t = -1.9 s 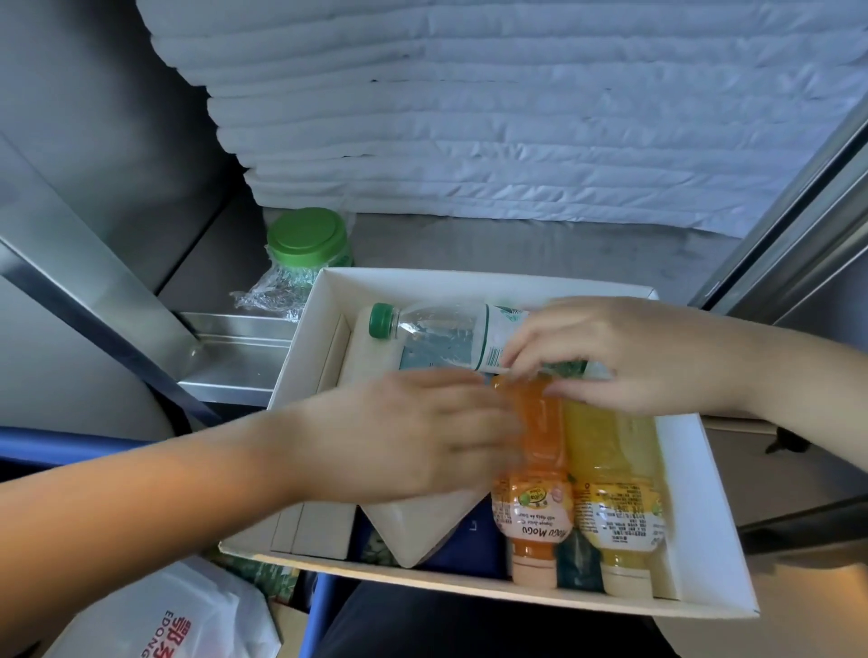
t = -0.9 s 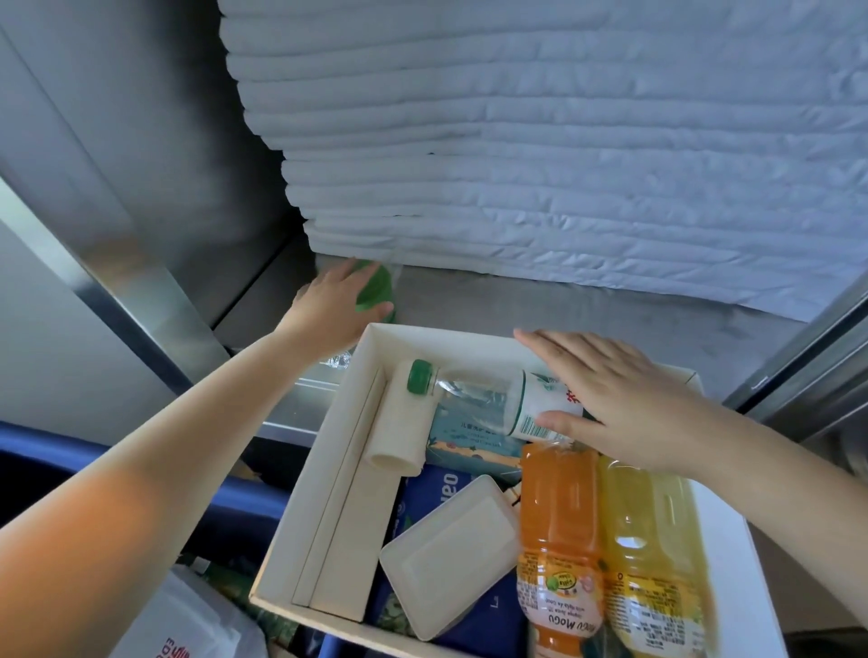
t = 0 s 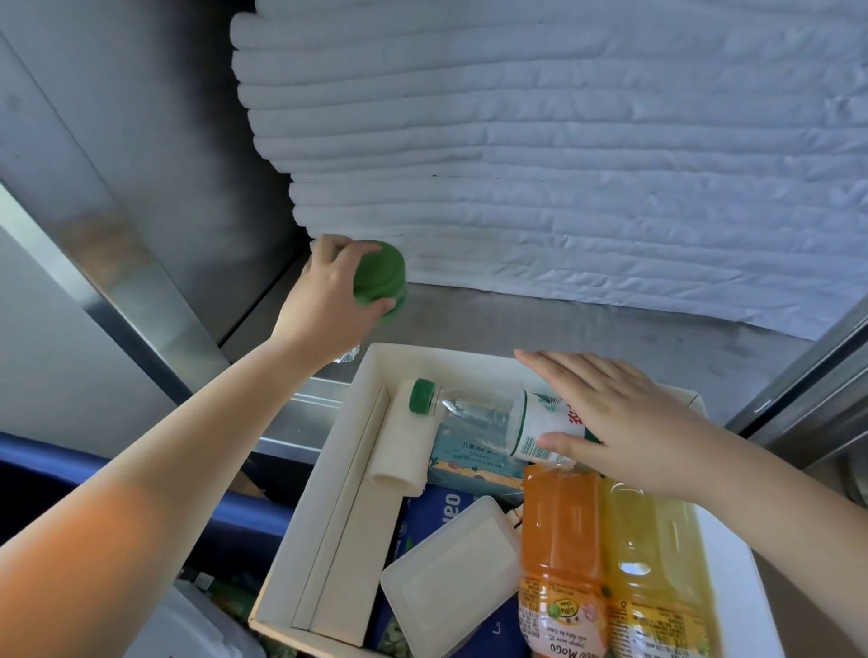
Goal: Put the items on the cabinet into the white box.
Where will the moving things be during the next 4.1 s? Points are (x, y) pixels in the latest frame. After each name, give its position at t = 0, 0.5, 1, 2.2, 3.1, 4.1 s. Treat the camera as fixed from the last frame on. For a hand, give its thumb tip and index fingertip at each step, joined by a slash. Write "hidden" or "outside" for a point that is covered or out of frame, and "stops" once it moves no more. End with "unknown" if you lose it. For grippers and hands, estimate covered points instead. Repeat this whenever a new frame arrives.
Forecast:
green-lidded jar in plastic wrap: (374, 282) (456, 310) (475, 417) (447, 550) (450, 591) (450, 591)
white cardboard box: (515, 520) (515, 520) (515, 520) (515, 520) (515, 520) (522, 587)
left hand: (389, 301)/(376, 246) (475, 348)/(463, 271) (499, 476)/(484, 393) (441, 513)/(462, 455) (416, 400)/(422, 335) (409, 450)/(416, 395)
right hand: (535, 437)/(521, 340) (535, 438)/(519, 344) (509, 468)/(488, 366) (496, 564)/(438, 473) (535, 512)/(492, 433) outside

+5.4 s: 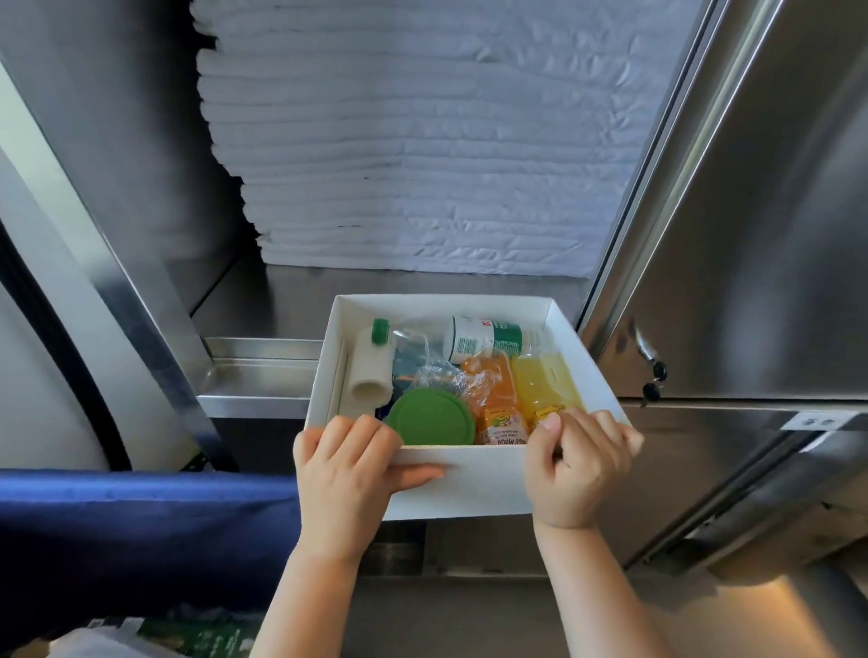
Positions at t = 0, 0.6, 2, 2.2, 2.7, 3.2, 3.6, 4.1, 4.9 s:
green-lidded jar in plastic wrap: (430, 419) (591, 489) outside outside outside outside outside outside outside
white cardboard box: (458, 404) (614, 485) outside outside outside outside outside outside outside
left hand: (442, 450)/(383, 453) (623, 519)/(543, 538) outside outside outside outside outside outside outside
right hand: (570, 405)/(550, 445) (821, 439)/(766, 501) outside outside outside outside outside outside outside

